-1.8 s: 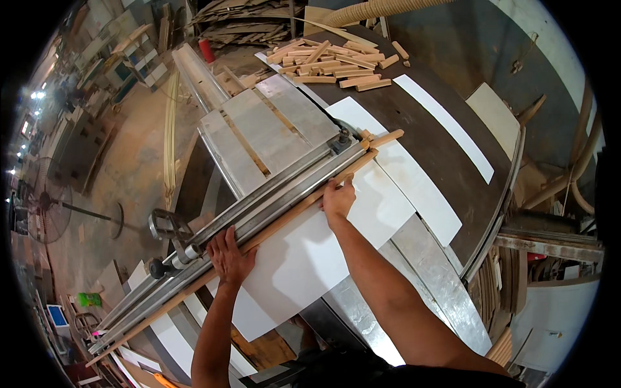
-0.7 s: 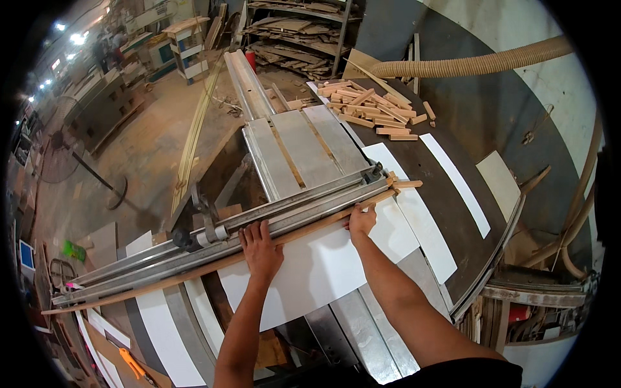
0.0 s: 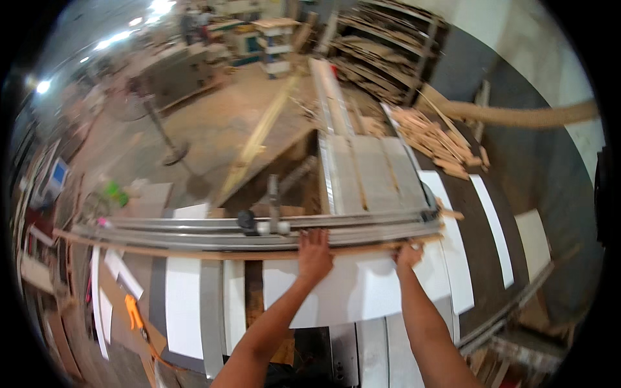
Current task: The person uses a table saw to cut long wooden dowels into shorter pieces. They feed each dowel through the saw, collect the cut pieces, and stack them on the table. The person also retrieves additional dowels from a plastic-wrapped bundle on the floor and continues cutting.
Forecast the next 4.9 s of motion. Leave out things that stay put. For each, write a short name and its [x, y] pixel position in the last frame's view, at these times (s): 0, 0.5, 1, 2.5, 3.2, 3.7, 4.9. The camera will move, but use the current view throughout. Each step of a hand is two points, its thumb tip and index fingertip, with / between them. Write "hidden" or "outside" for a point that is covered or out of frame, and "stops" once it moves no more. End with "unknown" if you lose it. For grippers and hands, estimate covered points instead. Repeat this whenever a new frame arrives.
long wooden dowel: [254, 255] [208, 261] [178, 312] hidden hidden [378, 315] [443, 244]
metal flip stop: [275, 199] [275, 199] [275, 199] [275, 199] [275, 199] [275, 199] [282, 181]
left hand: [331, 255]/[325, 231] [326, 267]/[322, 240] [213, 314]/[187, 318] unknown
right hand: [410, 239]/[421, 240] [405, 253]/[417, 251] [411, 334]/[419, 334] unknown

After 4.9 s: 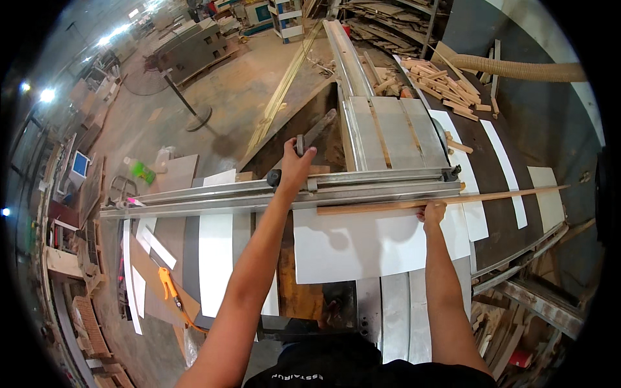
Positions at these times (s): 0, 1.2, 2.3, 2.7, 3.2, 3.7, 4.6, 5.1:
long wooden dowel: [466, 199] [449, 198] [443, 196] [438, 196] [444, 185] [452, 184] stops
metal flip stop: [312, 136] [299, 201] stops
left hand: [312, 147]/[296, 137] [385, 216]/[379, 183] [400, 213]/[391, 184] [407, 209]/[399, 184] [401, 200]/[393, 175] [397, 199]/[389, 172] [418, 195]/[409, 170] [420, 196]/[412, 171]
right hand: [429, 199]/[437, 200] [425, 201]/[438, 203] [417, 200]/[423, 205] [425, 200]/[433, 201] [418, 192]/[434, 194] [478, 189]/[483, 178] stops

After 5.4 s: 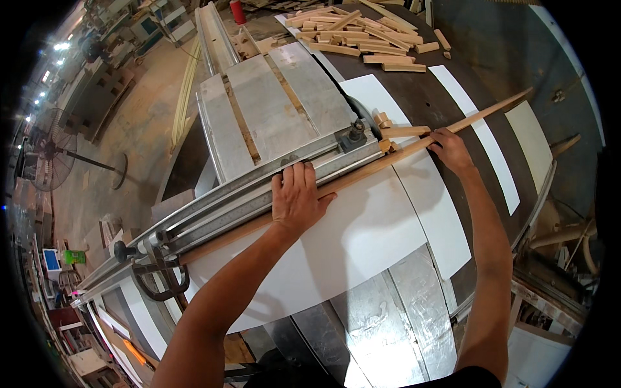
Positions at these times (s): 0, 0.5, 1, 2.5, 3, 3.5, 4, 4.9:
long wooden dowel: [383, 163] [382, 161] [384, 157] [465, 210] [452, 241] [409, 179] [383, 183] [377, 185]
short wooden dowel piece: hidden hidden hidden [286, 209] [312, 251] [334, 299] stops
left hand: [332, 197]/[307, 166] [332, 195]/[305, 163] [330, 194]/[304, 162] [320, 195]/[312, 167] [281, 278]/[292, 261] [256, 279]/[239, 255] [258, 246]/[234, 217] [265, 240]/[249, 206]
right hand: [432, 146]/[432, 134] [431, 145]/[431, 132] [429, 145]/[430, 132] [400, 308]/[405, 286] [358, 327]/[369, 302] [266, 256]/[275, 236] [435, 169]/[440, 151] [423, 171]/[425, 156]

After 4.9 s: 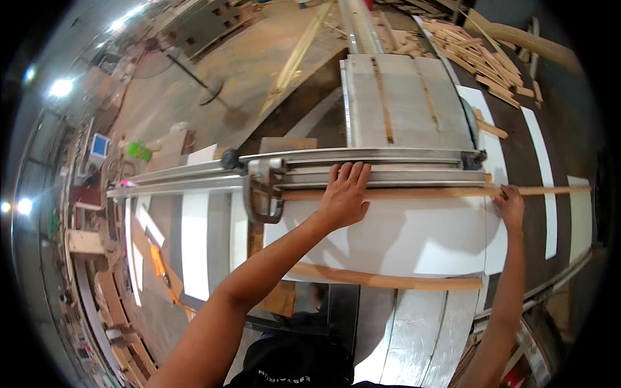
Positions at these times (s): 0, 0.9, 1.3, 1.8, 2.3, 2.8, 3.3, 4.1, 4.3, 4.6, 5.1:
long wooden dowel: [466, 192] [462, 188] [462, 186] [459, 187] [460, 184] [468, 182] [536, 214] [543, 215] [537, 215] [521, 221] [464, 205]
short wooden dowel piece: hidden hidden hidden hidden hidden hidden [380, 186] [383, 188] [387, 188] [389, 194] [382, 269]
left hand: [367, 200]/[368, 165] [434, 197]/[426, 162] [433, 196]/[425, 160] [433, 194]/[426, 160] [435, 192]/[426, 159] [431, 193]/[424, 157] [433, 192]/[429, 157] [435, 193]/[431, 158] [429, 193]/[433, 162] [401, 234]/[402, 196] [375, 294]/[385, 272]
right hand: [496, 198]/[502, 187] [504, 193]/[511, 182] [510, 189]/[517, 179] [509, 189]/[515, 179] [509, 187]/[515, 177] [508, 190]/[517, 179] [512, 235]/[521, 218] [523, 238]/[536, 214] [514, 248]/[528, 221] [485, 256]/[502, 231] [376, 221]/[392, 206]

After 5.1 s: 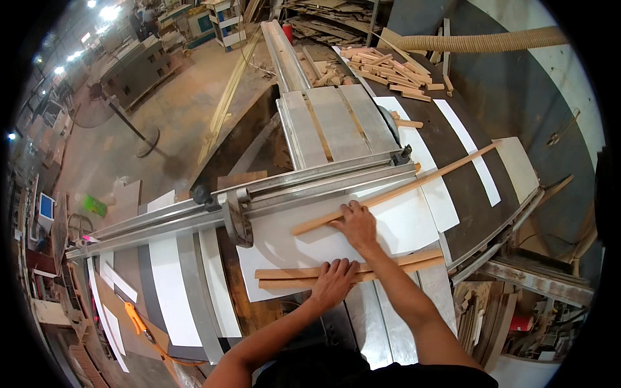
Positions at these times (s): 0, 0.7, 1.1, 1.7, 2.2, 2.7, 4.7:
long wooden dowel: [403, 189] [395, 186] [391, 185] [377, 188] [385, 182] [383, 182] [463, 173]
left hand: [353, 285]/[355, 263] [342, 205]/[332, 178] [325, 203]/[329, 177] [363, 198]/[350, 171] [369, 193]/[353, 168] stops
right hand: [333, 224]/[343, 208] [447, 178]/[451, 169] [439, 176]/[442, 168] [429, 178]/[433, 171] [425, 176]/[430, 164] [439, 168]/[444, 159] [449, 190]/[454, 175]

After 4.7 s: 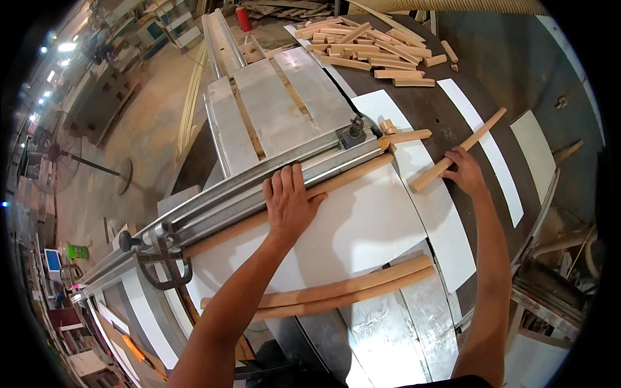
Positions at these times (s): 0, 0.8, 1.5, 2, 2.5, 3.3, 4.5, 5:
long wooden dowel: [460, 150] [477, 179] [443, 242] [386, 242] [345, 224] [316, 203] [312, 202] [315, 193]
short wooden dowel piece: [289, 204] [286, 206] [286, 209] [300, 271] [310, 293] stops
left hand: [323, 197]/[297, 166] [323, 196]/[298, 165] [304, 237]/[303, 209] [320, 314]/[320, 276] [296, 296]/[284, 271] [263, 225]/[256, 197] [285, 221]/[257, 192] [280, 217]/[251, 189]
right hand: [444, 175]/[448, 154] [462, 199]/[473, 172] [420, 273]/[430, 246] [345, 256]/[361, 235] [314, 239]/[333, 223] [347, 182]/[361, 181] [357, 179]/[368, 178] [351, 172]/[366, 174]

